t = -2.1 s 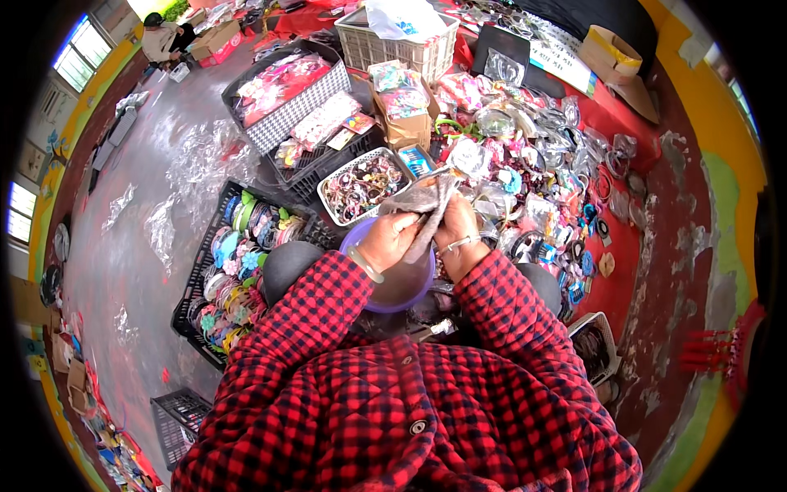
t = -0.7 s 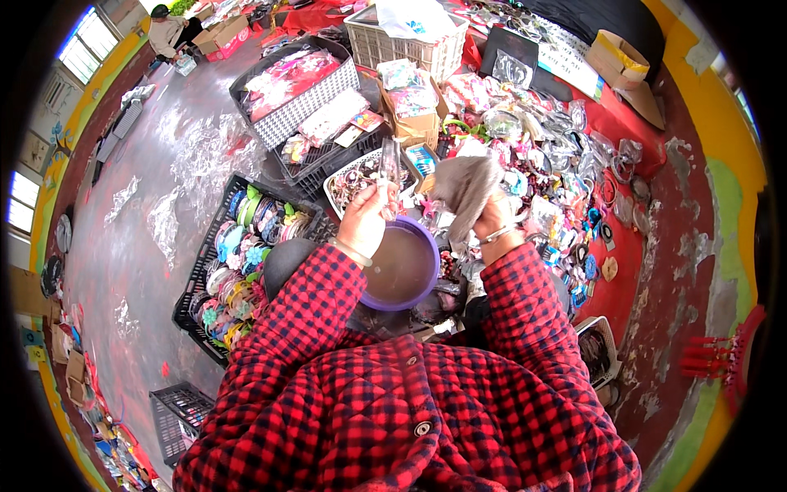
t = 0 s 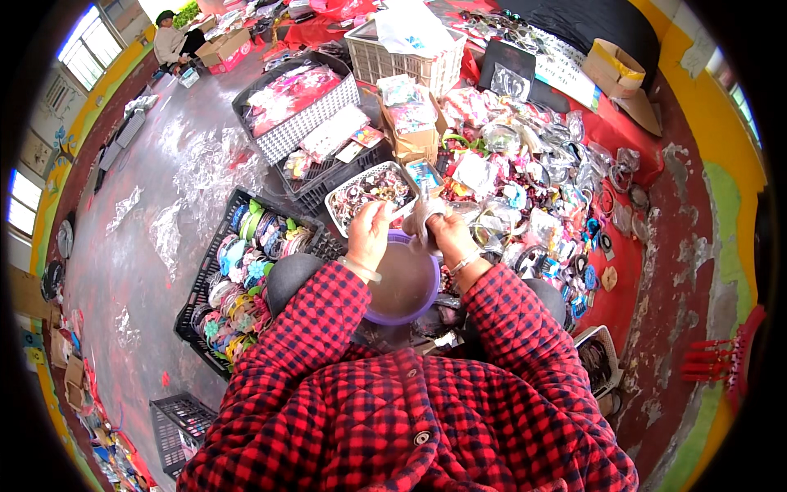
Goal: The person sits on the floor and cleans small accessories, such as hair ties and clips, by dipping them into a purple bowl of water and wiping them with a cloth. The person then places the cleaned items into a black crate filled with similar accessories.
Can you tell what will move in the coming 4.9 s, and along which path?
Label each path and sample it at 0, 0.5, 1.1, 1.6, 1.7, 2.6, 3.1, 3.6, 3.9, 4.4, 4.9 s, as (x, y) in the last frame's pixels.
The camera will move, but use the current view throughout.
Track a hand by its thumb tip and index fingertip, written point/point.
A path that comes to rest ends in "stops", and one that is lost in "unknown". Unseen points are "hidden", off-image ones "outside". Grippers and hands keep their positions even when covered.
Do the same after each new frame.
gray-brown cleaning cloth: (424, 219) (400, 248) (406, 255) (400, 269) (399, 266) (396, 263) (393, 264) (403, 258) (435, 236) (449, 216) (428, 225)
thin pale pink headband: (403, 205) (387, 223) (400, 189) (379, 223) (375, 221) (384, 221) (389, 198) (377, 204) (336, 164) (364, 171) (396, 190)
left hand: (389, 207)/(389, 206) (376, 202)/(388, 217) (390, 213)/(404, 218) (368, 199)/(379, 216) (359, 196)/(372, 212) (363, 196)/(371, 211) (375, 202)/(385, 214) (353, 192)/(361, 207) (306, 183)/(319, 191) (337, 190)/(356, 199) (394, 224)/(401, 231)
right hand: (425, 216)/(416, 212) (403, 259)/(389, 242) (404, 254)/(402, 236) (400, 268)/(393, 244) (405, 268)/(392, 242) (406, 268)/(406, 254) (402, 263)/(398, 248) (413, 260)/(410, 249) (441, 234)/(441, 220) (473, 198)/(444, 182) (443, 207)/(414, 196)

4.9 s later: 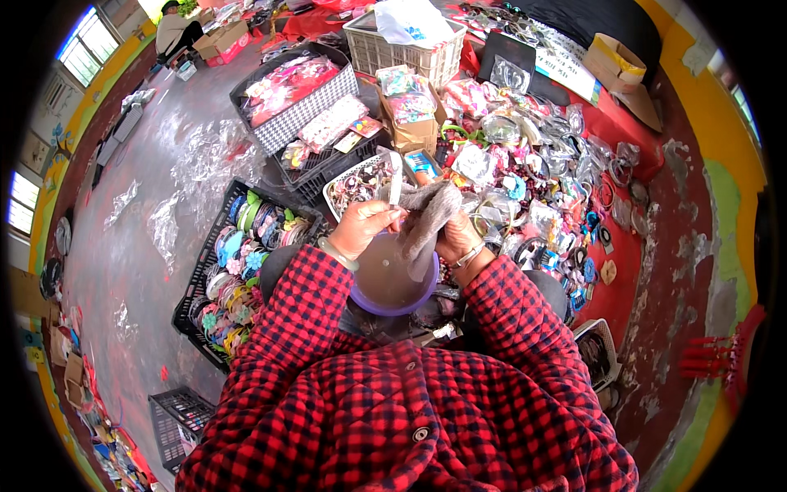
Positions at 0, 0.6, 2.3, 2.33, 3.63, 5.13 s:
gray-brown cleaning cloth: (428, 214) (427, 216) (418, 225) (417, 225) (442, 213) (449, 206)
thin pale pink headband: (395, 178) (390, 183) (403, 175) (406, 174) (406, 195) (415, 199)
left hand: (394, 213)/(400, 221) (405, 246)/(403, 250) (398, 219)/(402, 214) (401, 223)/(405, 217) (414, 234)/(418, 234) (413, 230)/(417, 226)
right hand: (443, 196)/(413, 184) (436, 202)/(425, 182) (434, 211)/(412, 192) (430, 208)/(412, 192) (459, 190)/(451, 174) (466, 179)/(454, 172)

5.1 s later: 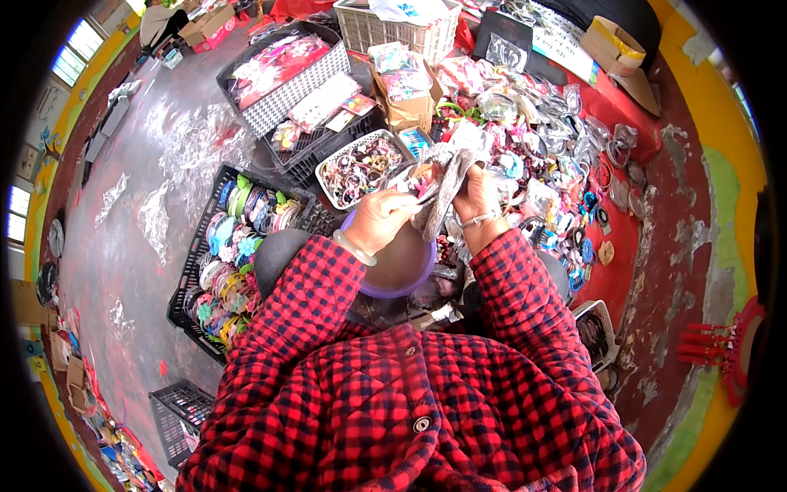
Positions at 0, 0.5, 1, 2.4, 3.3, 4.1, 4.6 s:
gray-brown cleaning cloth: (449, 184) (480, 165) (433, 194) (420, 200) (432, 198) (446, 198) (440, 171)
thin pale pink headband: (414, 178) (391, 170) (401, 169) (411, 165) (408, 180) (423, 178) (387, 171)
left hand: (413, 211)/(416, 207) (369, 173)/(378, 170) (388, 187)/(387, 185) (400, 203)/(401, 201) (406, 208)/(408, 203) (405, 203)/(409, 203) (386, 184)/(392, 176)
right hand: (466, 157)/(454, 150) (506, 154)/(478, 136) (450, 166)/(427, 168) (421, 194)/(417, 176) (436, 174)/(428, 168) (465, 159)/(451, 163) (485, 158)/(449, 148)

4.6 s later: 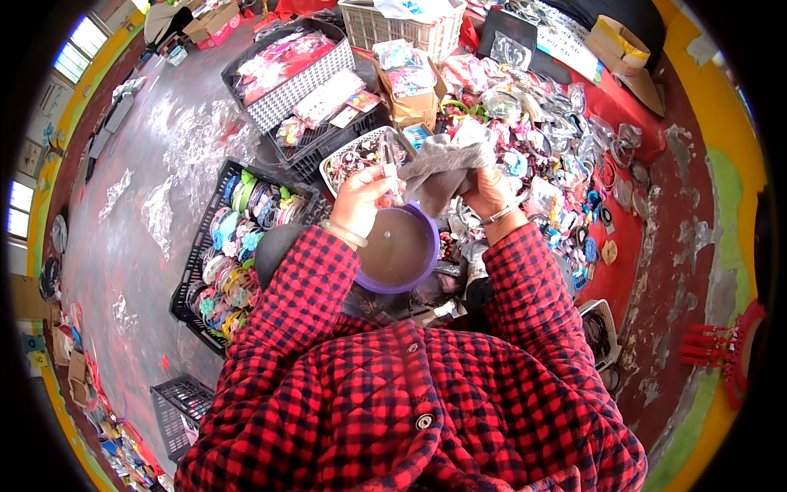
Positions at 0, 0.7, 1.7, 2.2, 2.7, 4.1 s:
gray-brown cleaning cloth: (443, 166) (429, 188) (440, 179) (461, 166) (383, 187) (391, 198)
thin pale pink headband: (390, 166) (402, 176) (388, 190) (397, 202) hidden (392, 176)
left hand: (389, 178)/(394, 170) (402, 191)/(402, 183) (378, 176)/(382, 178) (386, 186)/(387, 188) (377, 175)/(383, 165) (371, 170)/(385, 170)
right hand: (487, 153)/(452, 143) (423, 188)/(417, 176) (472, 163)/(469, 149) (457, 155)/(454, 152) (394, 203)/(401, 170) (392, 204)/(399, 206)

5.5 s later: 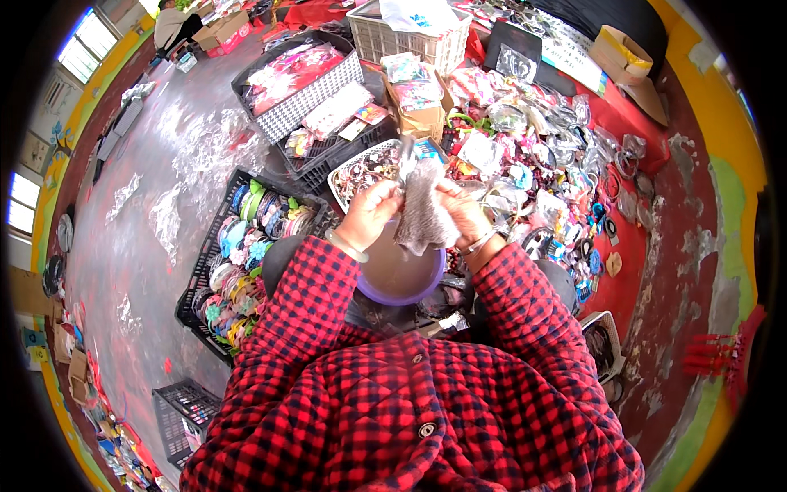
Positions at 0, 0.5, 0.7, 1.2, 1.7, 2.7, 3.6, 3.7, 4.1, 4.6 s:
gray-brown cleaning cloth: (422, 212) (420, 217) (427, 210) (453, 204) (458, 217) (462, 218) (485, 179) (500, 171) (443, 195) (421, 216)
thin pale pink headband: (406, 160) (418, 169) (406, 176) (407, 190) (410, 201) (415, 215) (413, 236) (410, 196) (392, 183) (393, 180)
left hand: (399, 200)/(407, 193) (414, 216)/(423, 210) (411, 220)/(421, 215) (415, 237)/(415, 240) (413, 260)/(419, 258) (422, 274)/(419, 272) (410, 255)/(414, 254) (410, 225)/(411, 223) (391, 192)/(395, 175) (405, 203)/(412, 188)
right hand: (431, 193)/(420, 178) (425, 197)/(417, 192) (441, 184)/(428, 181) (459, 172)/(443, 171) (457, 179)/(447, 181) (452, 186)/(446, 187) (519, 160)/(503, 157) (531, 156)/(515, 147) (473, 166)/(444, 162) (421, 200)/(419, 191)

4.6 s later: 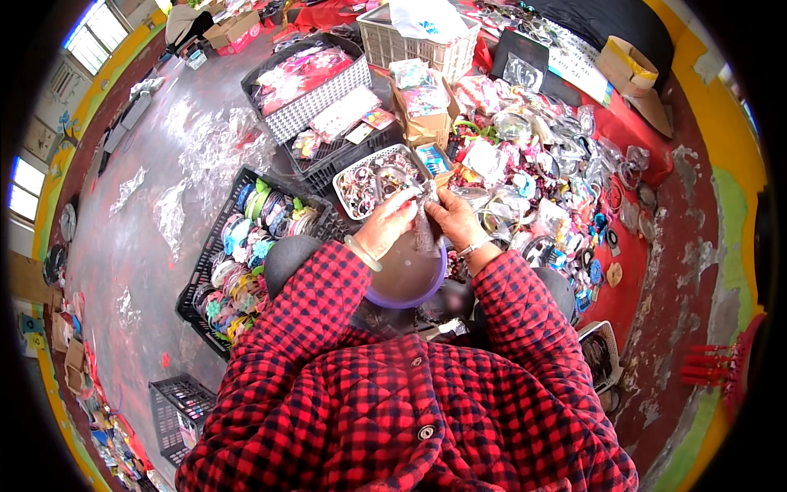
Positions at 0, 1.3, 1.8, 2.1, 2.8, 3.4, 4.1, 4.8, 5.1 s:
gray-brown cleaning cloth: (425, 221) (411, 244) (413, 229) (439, 216) (450, 283) (447, 281) (441, 282) (433, 282) (432, 281)
thin pale pink headband: (400, 184) (379, 215) (396, 190) (316, 156) (250, 276) (262, 259) (247, 209) (259, 201) hidden
left hand: (410, 208)/(418, 193) (354, 170)/(370, 181) (374, 181)/(386, 181) (291, 166)/(307, 158) (255, 286)/(247, 273) (264, 271)/(258, 259) (250, 226)/(247, 213) (252, 212)/(252, 200) (233, 232)/(232, 221)
right hand: (426, 206)/(425, 196) (407, 239)/(403, 228) (419, 230)/(420, 222) (440, 225)/(439, 221) (452, 261)/(456, 257) (448, 260)/(454, 258) (444, 266)/(449, 263) (437, 267)/(438, 265) (436, 267)/(437, 264)

